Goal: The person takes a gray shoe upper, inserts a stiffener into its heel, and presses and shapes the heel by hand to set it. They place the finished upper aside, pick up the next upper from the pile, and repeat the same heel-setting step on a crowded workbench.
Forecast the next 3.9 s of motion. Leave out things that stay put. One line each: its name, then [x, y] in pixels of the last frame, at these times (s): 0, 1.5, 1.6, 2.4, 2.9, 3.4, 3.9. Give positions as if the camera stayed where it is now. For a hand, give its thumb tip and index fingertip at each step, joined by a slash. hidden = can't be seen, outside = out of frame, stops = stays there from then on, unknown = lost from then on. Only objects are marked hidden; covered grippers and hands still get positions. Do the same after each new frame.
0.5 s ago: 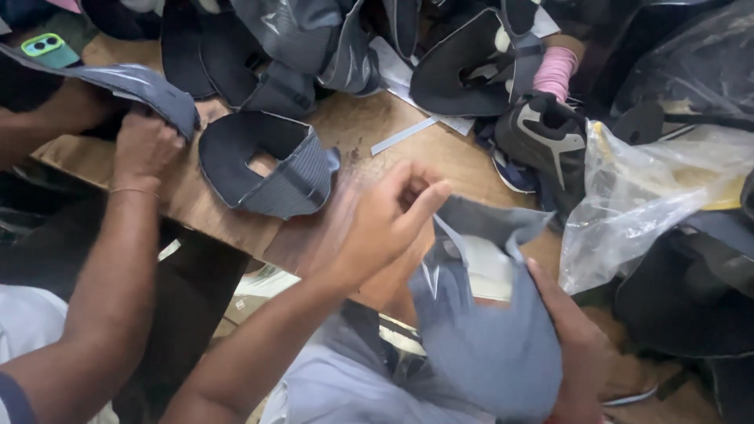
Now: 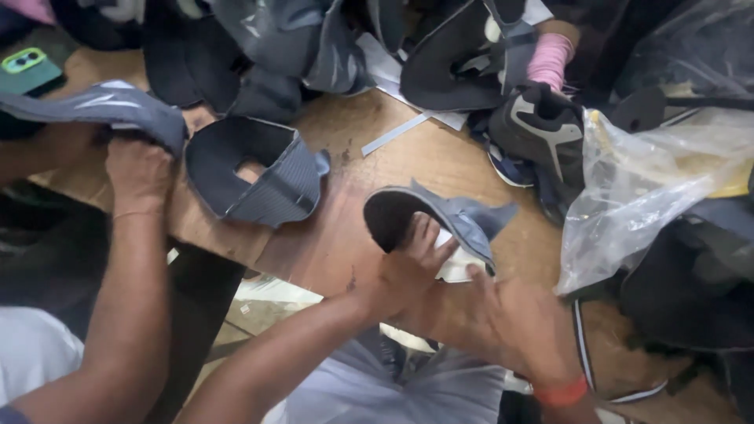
gray shoe upper with white heel stiffener: [442, 226] [492, 207] [492, 208] [467, 244] [482, 234] [464, 216] [472, 217]
left hand: [440, 266]/[457, 238] [466, 269]/[468, 232] [467, 269]/[469, 233] [469, 264]/[480, 228] [458, 286]/[466, 256] [439, 240]/[446, 226] [441, 243]/[444, 242]
right hand: [481, 280]/[489, 290] [479, 231]/[476, 227] [476, 225]/[478, 215] [470, 265]/[469, 242] [469, 268]/[469, 254] [461, 281]/[453, 257] [465, 277]/[457, 244]

